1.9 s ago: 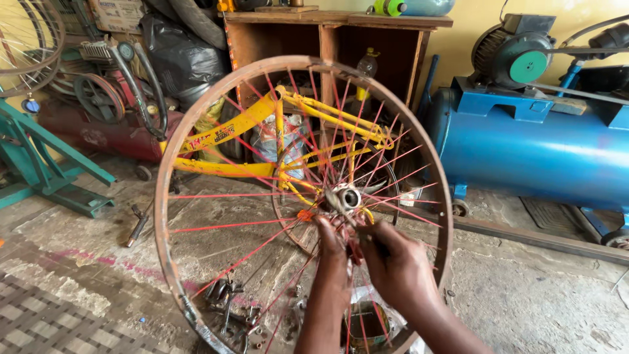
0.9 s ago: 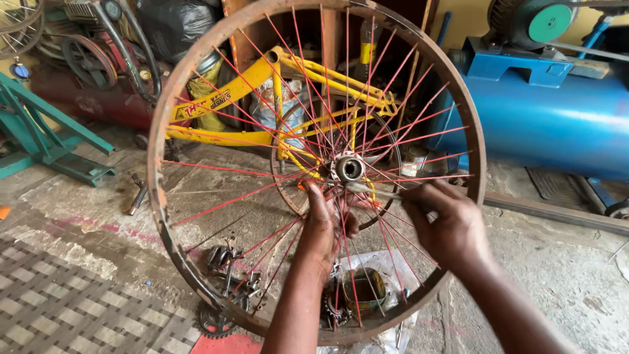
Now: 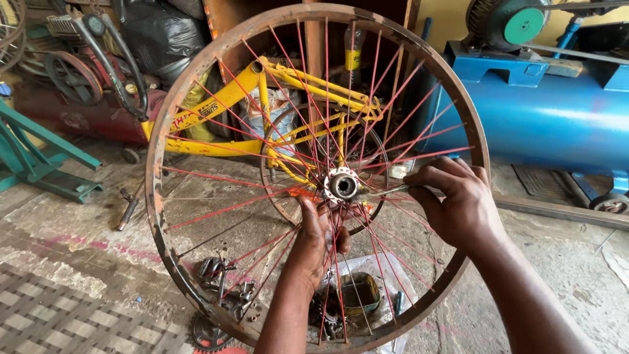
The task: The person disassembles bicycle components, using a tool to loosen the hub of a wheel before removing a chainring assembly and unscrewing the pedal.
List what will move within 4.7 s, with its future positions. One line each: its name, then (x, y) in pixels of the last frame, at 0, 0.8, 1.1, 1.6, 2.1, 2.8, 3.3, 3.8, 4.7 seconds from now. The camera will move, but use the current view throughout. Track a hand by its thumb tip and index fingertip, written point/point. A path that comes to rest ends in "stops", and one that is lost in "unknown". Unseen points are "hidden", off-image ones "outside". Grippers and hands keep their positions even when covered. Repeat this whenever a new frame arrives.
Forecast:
rusty bicycle wheel with red spokes: (336, 184) (334, 182) (328, 175) stops
long metal pliers: (405, 187) (408, 187) (378, 228) (375, 216) (387, 189) (370, 211) (367, 216) (370, 219) (353, 256)
left hand: (299, 198)/(347, 200) (331, 197)/(338, 214) (322, 196)/(327, 197) (318, 192)/(321, 187) (320, 191)/(321, 187) (315, 188)/(314, 185) (316, 193)/(329, 204) (316, 195)/(325, 196) (324, 196)/(316, 195)
right hand: (408, 191)/(408, 183) (422, 191)/(420, 185) (390, 240)/(389, 240) (386, 225)/(390, 231) (412, 196)/(389, 185) (378, 218)/(367, 203) (374, 221)/(367, 218) (372, 222)/(370, 220) (356, 249)/(333, 226)

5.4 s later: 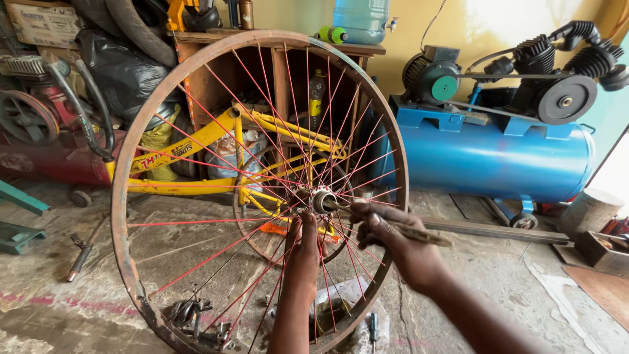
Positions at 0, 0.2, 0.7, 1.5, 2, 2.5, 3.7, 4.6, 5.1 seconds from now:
long metal pliers: (388, 223) (382, 217) (327, 194) (388, 195) (396, 200) (366, 210) (368, 263) (373, 260) (365, 249)
left hand: (308, 216)/(313, 213) (304, 218)/(320, 223) (311, 219)/(301, 217) (315, 220)/(303, 219) (318, 220)/(314, 219) (316, 219)/(311, 217) (318, 224)/(332, 226) (325, 225)/(298, 214) (313, 222)/(308, 228)
right hand: (369, 219)/(352, 211) (369, 211)/(373, 210) (334, 214)/(336, 206) (397, 203)/(403, 191) (410, 202)/(405, 201) (391, 213)/(362, 204) (349, 199)/(338, 208) (328, 206)/(329, 186) (339, 232)/(335, 207)

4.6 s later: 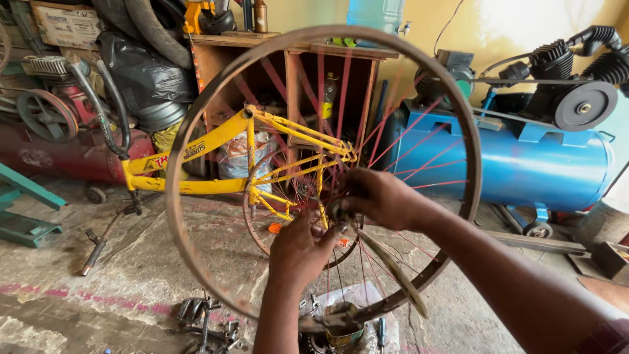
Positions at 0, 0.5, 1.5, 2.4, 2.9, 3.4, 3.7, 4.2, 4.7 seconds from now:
rusty bicycle wheel with red spokes: (330, 199) (329, 204) (325, 186) (325, 197) (322, 198) (322, 197) (318, 198) (315, 197) (320, 201)
long metal pliers: (385, 260) (379, 248) (408, 169) (375, 204) (383, 222) (384, 213) (382, 215) (361, 209) (371, 212)
left hand: (339, 225)/(312, 213) (327, 221)/(321, 227) (332, 223)/(337, 207) (327, 223)/(340, 223) (325, 221)/(336, 223) (328, 218)/(341, 216) (323, 219)/(337, 217) (322, 221)/(332, 222) (321, 218)/(325, 232)
right hand: (343, 205)/(343, 186) (354, 230)/(350, 207) (375, 207)/(370, 194) (368, 212)/(359, 207) (386, 259)/(384, 248) (347, 320)/(339, 311) (404, 237)/(398, 234) (366, 217)/(353, 208) (370, 218)/(356, 210)

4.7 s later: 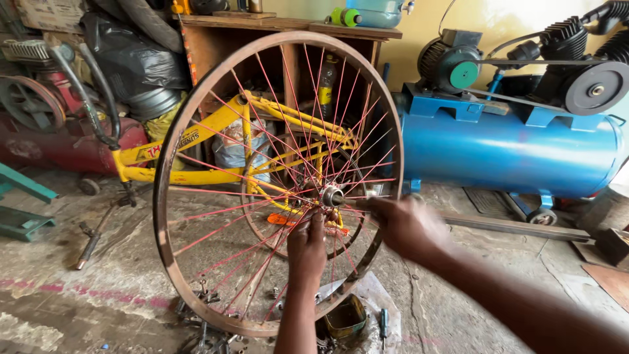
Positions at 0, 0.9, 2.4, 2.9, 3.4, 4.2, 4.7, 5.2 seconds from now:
long metal pliers: (371, 205) (346, 230) (376, 211) (380, 215) (354, 240) (369, 207) (365, 224) (374, 195)
left hand: (318, 211)/(323, 226) (310, 224)/(319, 214) (317, 221)/(330, 234) (314, 219)/(324, 231) (322, 219)/(338, 227) (313, 219)/(327, 227) (316, 219)/(326, 237) (318, 221)/(321, 247)
right hand: (371, 211)/(355, 202) (357, 231)/(349, 212) (388, 223)/(359, 198) (406, 223)/(389, 214) (360, 258)/(354, 228) (388, 216)/(363, 202) (383, 242)/(362, 221) (386, 224)/(366, 202)

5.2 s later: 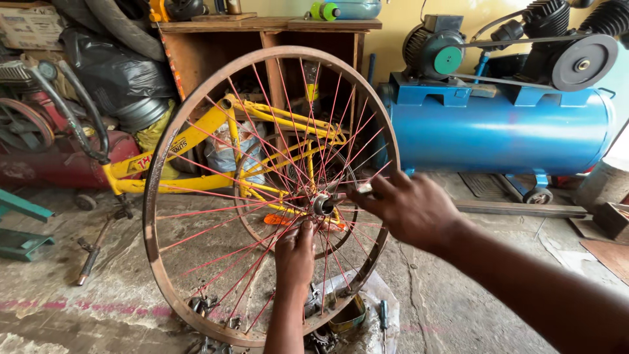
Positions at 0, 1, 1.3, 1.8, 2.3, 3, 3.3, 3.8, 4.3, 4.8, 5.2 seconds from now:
rusty bicycle wheel with red spokes: (309, 201) (298, 200) (298, 200) (295, 215) (305, 215) (313, 209) (309, 208) (304, 205) (315, 214) (317, 207) (321, 208)
long metal pliers: (360, 192) (339, 230) (353, 196) (363, 228) (362, 222) (346, 242) (358, 220) (357, 215) (361, 265) (368, 220) (359, 266)
left hand: (307, 221)/(313, 247) (298, 224)/(307, 250) (298, 223)/(309, 245) (290, 233)/(305, 231) (302, 231)/(314, 234) (311, 234)/(307, 229) (305, 231)/(306, 248) (303, 230)/(308, 251) (317, 242)/(318, 244) (312, 229)/(312, 220) (322, 233)/(323, 229)
right hand: (374, 220)/(353, 199) (359, 234)/(342, 219) (371, 201)/(340, 187) (371, 239)/(365, 241) (369, 227)/(361, 218) (349, 251)/(342, 249) (369, 214)/(355, 210) (365, 215)/(358, 208) (345, 239)/(334, 242) (374, 223)/(363, 215) (351, 238)/(343, 241)

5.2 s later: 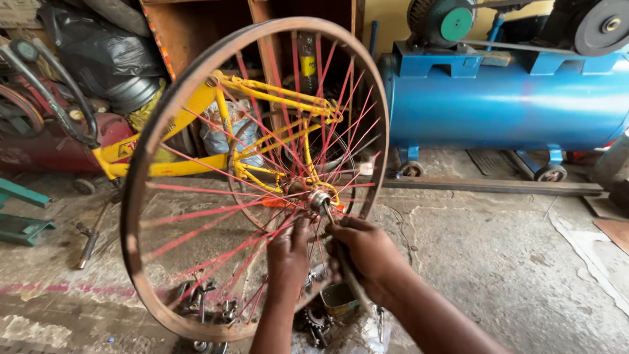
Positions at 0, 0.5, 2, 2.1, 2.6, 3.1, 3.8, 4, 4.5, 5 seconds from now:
rusty bicycle wheel with red spokes: (305, 195) (294, 211) (284, 198) (284, 199) (282, 198) (282, 196) (276, 193) (277, 197) (291, 203) (299, 214)
long metal pliers: (343, 258) (345, 200) (343, 245) (343, 241) (379, 201) (332, 217) (409, 176) (362, 199) (356, 221) (359, 240)
left hand: (305, 221)/(308, 217) (300, 225)/(298, 233) (281, 222)/(283, 218) (280, 226)/(280, 216) (286, 220)/(288, 221) (287, 218)/(284, 217) (267, 211)/(296, 220) (256, 215)/(301, 225) (260, 216)/(310, 228) (273, 220)/(315, 226)
right hand: (334, 228)/(327, 231) (341, 205)/(339, 202) (310, 242)/(292, 202) (309, 233)/(293, 197) (322, 214)/(282, 204) (326, 231)/(316, 198) (391, 189)/(389, 185) (347, 211)/(348, 200) (341, 223)/(328, 201) (343, 214)/(341, 217)

